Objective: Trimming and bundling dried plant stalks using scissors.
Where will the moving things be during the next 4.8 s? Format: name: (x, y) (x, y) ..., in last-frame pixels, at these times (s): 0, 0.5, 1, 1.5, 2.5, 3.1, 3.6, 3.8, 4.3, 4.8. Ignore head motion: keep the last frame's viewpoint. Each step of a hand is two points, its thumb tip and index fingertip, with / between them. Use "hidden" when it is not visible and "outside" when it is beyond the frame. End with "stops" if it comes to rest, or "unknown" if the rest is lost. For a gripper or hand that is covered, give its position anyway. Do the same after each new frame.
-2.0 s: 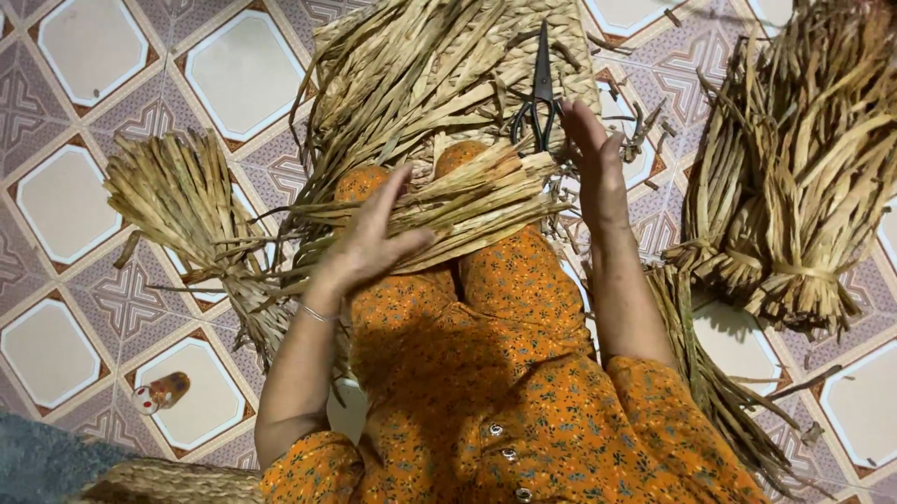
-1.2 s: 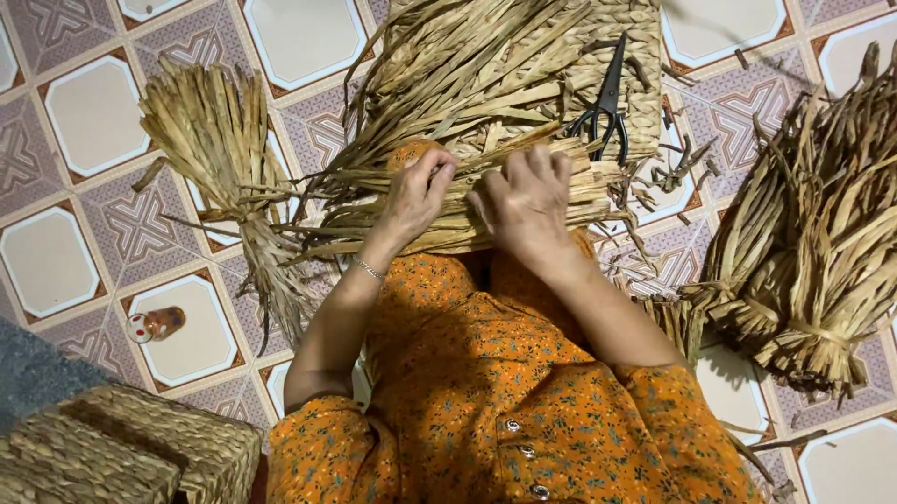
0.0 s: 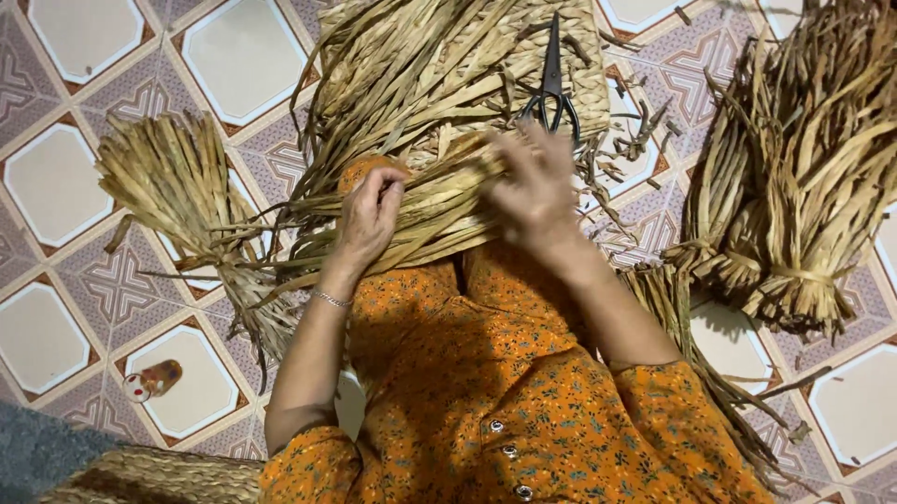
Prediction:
left hand: (399, 186)/(400, 180) (456, 277)/(447, 169) (450, 267)/(446, 170) (450, 244)/(462, 173) (456, 250)/(449, 167) (444, 248)/(442, 167) (448, 249)/(442, 166) (440, 244)/(438, 168) (412, 216)/(425, 167) (442, 237)/(425, 193)
right hand: (480, 187)/(488, 192) (662, 118)/(628, 79) (567, 149)/(517, 123) (639, 122)/(596, 78) (572, 153)/(537, 112) (580, 141)/(532, 108) (511, 191)/(515, 183) (538, 175)/(538, 161) (500, 207)/(530, 110) (463, 186)/(436, 165)

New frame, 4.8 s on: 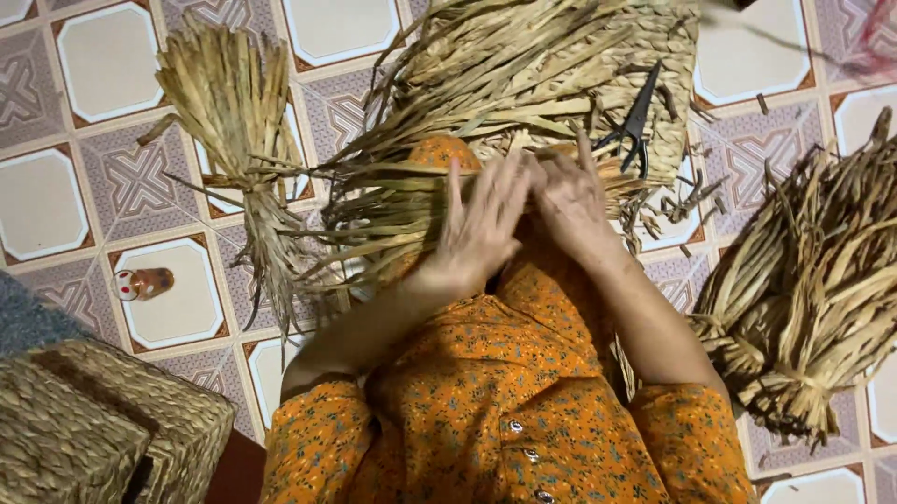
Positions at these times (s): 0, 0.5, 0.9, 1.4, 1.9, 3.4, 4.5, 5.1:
black scissors: (634, 125) (634, 125) (634, 125) (634, 125) (634, 125) (644, 110) (614, 146) (635, 136)
bunch of dried stalks: (484, 196) (451, 154) (413, 110) (438, 100) (483, 93) (479, 67) (513, 93) (524, 107)
left hand: (509, 225)/(515, 176) (399, 148)/(433, 88) (367, 50)/(381, 45) outside outside/(489, 22) (517, 56)/(515, 46) (539, 95)/(542, 92) (539, 132)/(544, 125)
right hand: (546, 184)/(530, 156) (544, 194)/(534, 167) (513, 209)/(521, 180) (491, 216)/(497, 192) (483, 229)/(503, 182) (644, 137)/(623, 133) (637, 181)/(620, 129) (651, 164)/(641, 129)

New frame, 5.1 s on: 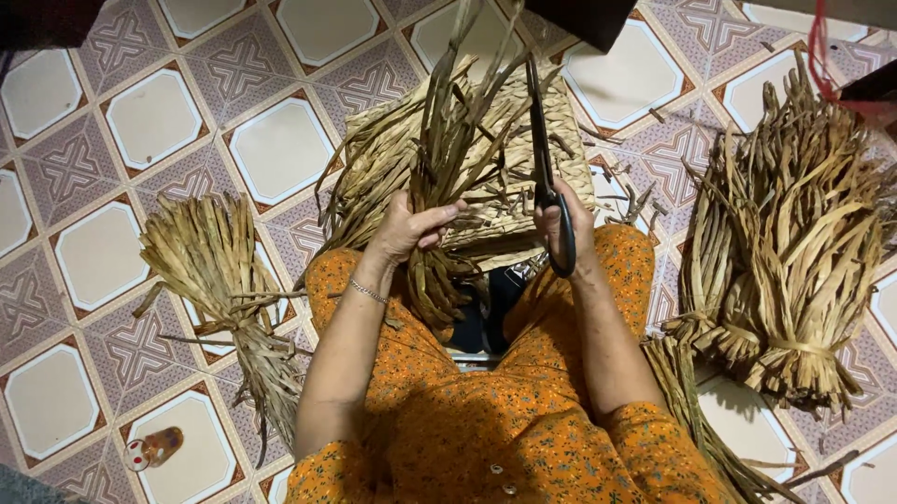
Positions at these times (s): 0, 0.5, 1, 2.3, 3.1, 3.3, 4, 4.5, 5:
black scissors: (545, 179) (560, 183) (555, 187) (552, 195) (518, 221) (521, 221) (547, 182) (577, 133) (583, 171)
bunch of dried stalks: (435, 196) (439, 199) (444, 199) (430, 200) (437, 202) (438, 204) (452, 210) (462, 227) (440, 210)
left hand: (454, 211)/(457, 204) (458, 221)/(459, 208) (463, 226)/(468, 214) (436, 191)/(455, 198) (455, 198)/(457, 207) (453, 198)/(456, 184) (447, 226)/(461, 178) (451, 239)/(472, 196) (439, 210)/(449, 177)
right hand: (551, 209)/(540, 177) (558, 210)/(566, 164) (545, 218)/(563, 171) (557, 245)/(539, 199) (541, 265)/(521, 224) (555, 258)/(514, 235) (561, 212)/(538, 202) (591, 158)/(570, 173) (592, 210)/(574, 162)

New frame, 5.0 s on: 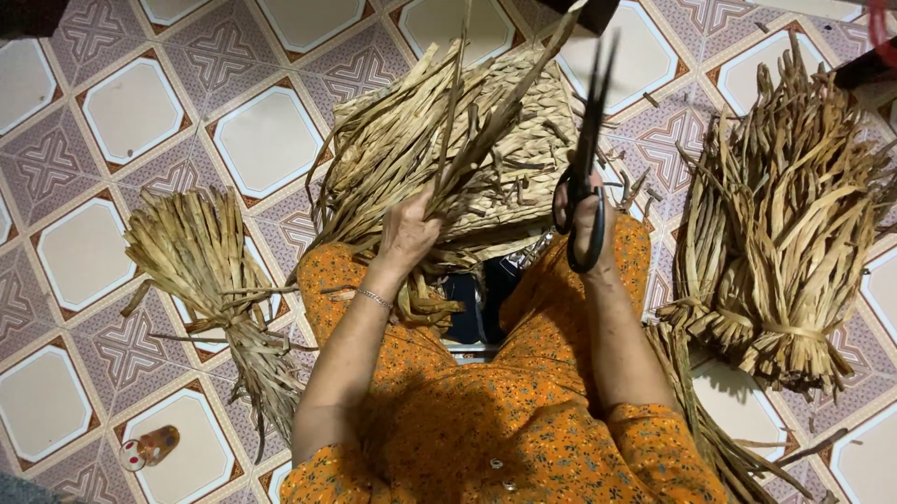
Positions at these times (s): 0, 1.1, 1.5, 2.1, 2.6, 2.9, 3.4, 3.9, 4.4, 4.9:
black scissors: (583, 161) (565, 151) (553, 224) (495, 198) (508, 219) (465, 238) (520, 204) (531, 146) (539, 154) (536, 137)
bunch of dried stalks: (437, 203) (433, 196) (394, 202) (382, 210) (390, 210) (389, 206) (387, 211) (397, 218) (387, 218) (399, 209)
left hand: (436, 203)/(446, 169) (447, 205)/(449, 193) (383, 176)/(406, 199) (363, 183)/(408, 187) (386, 195)/(409, 203) (389, 193)/(417, 207) (386, 200)/(402, 214) (398, 221)/(411, 227) (387, 215)/(404, 222) (402, 211)/(412, 214)
right hand: (592, 200)/(572, 152) (568, 173)/(550, 170) (572, 263)/(528, 223) (523, 205)/(473, 208) (512, 255)/(494, 232) (477, 269)/(469, 238) (532, 230)/(499, 209) (551, 153)/(523, 173) (548, 171)/(538, 147) (547, 153)/(523, 155)

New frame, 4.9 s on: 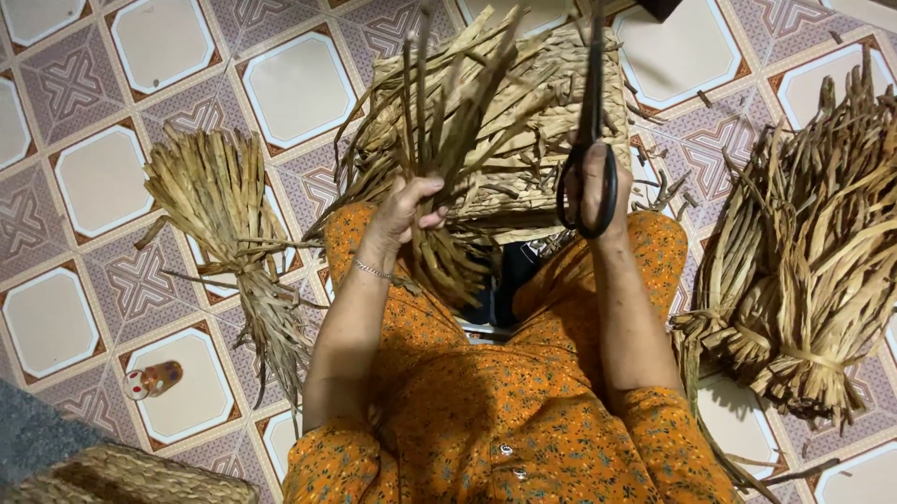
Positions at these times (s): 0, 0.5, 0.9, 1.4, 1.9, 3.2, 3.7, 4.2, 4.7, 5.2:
black scissors: (590, 129) (530, 217) (540, 166) (613, 126) (523, 238) (554, 184) (544, 213) (515, 206) (568, 193) (620, 170)
bunch of dried stalks: (435, 182) (435, 172) (460, 188) (456, 187) (433, 172) (447, 174) (457, 168) (465, 167) (464, 172) (472, 161)
left hand: (438, 184)/(447, 189) (453, 176)/(442, 186) (482, 203)/(493, 193) (479, 206)/(482, 213) (461, 171)/(457, 176) (471, 179)/(468, 188) (473, 170)/(475, 179) (469, 185)/(470, 185) (466, 177)/(459, 161) (463, 185)/(467, 156)
right hand: (600, 147)/(571, 145) (515, 248)/(526, 220) (495, 195)/(518, 158) (550, 153)/(581, 119) (534, 246)/(520, 221) (550, 196)/(544, 209) (535, 233)/(544, 187) (501, 242)/(526, 193) (554, 223)/(555, 196) (617, 184)/(597, 196)

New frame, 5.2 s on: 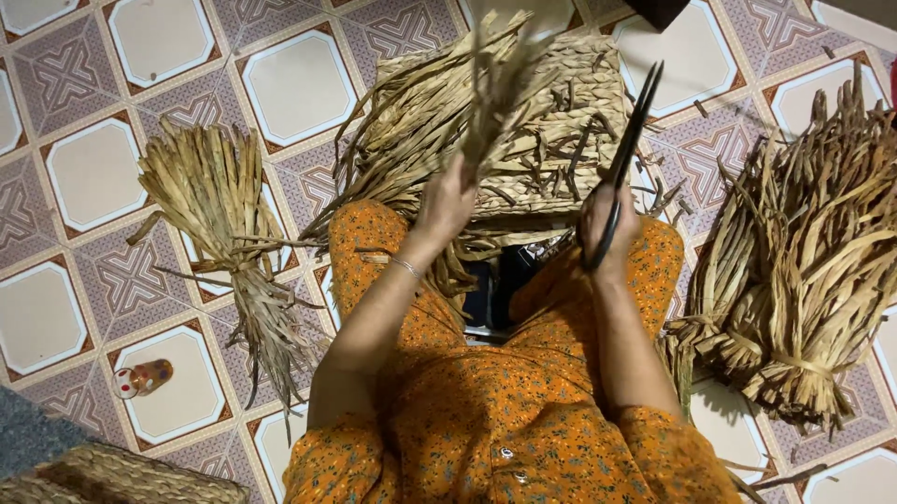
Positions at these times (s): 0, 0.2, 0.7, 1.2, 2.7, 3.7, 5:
black scissors: (617, 171) (596, 148) (576, 147) (570, 137) stops
bunch of dried stalks: (469, 161) (448, 159) (430, 133) (534, 136) (703, 284) (659, 293) (690, 429)
left hand: (460, 185)/(464, 156) (483, 181)/(462, 137) (459, 128)/(468, 140) (566, 146)/(559, 116) (545, 242)/(546, 240) (542, 243)/(566, 222) (545, 231)/(574, 179)
right hand: (614, 184)/(594, 196) (588, 171)/(617, 151) (562, 184)/(586, 167) (499, 187)/(508, 169) (704, 271)/(700, 262) (561, 322)/(624, 239) (655, 401)/(698, 376)

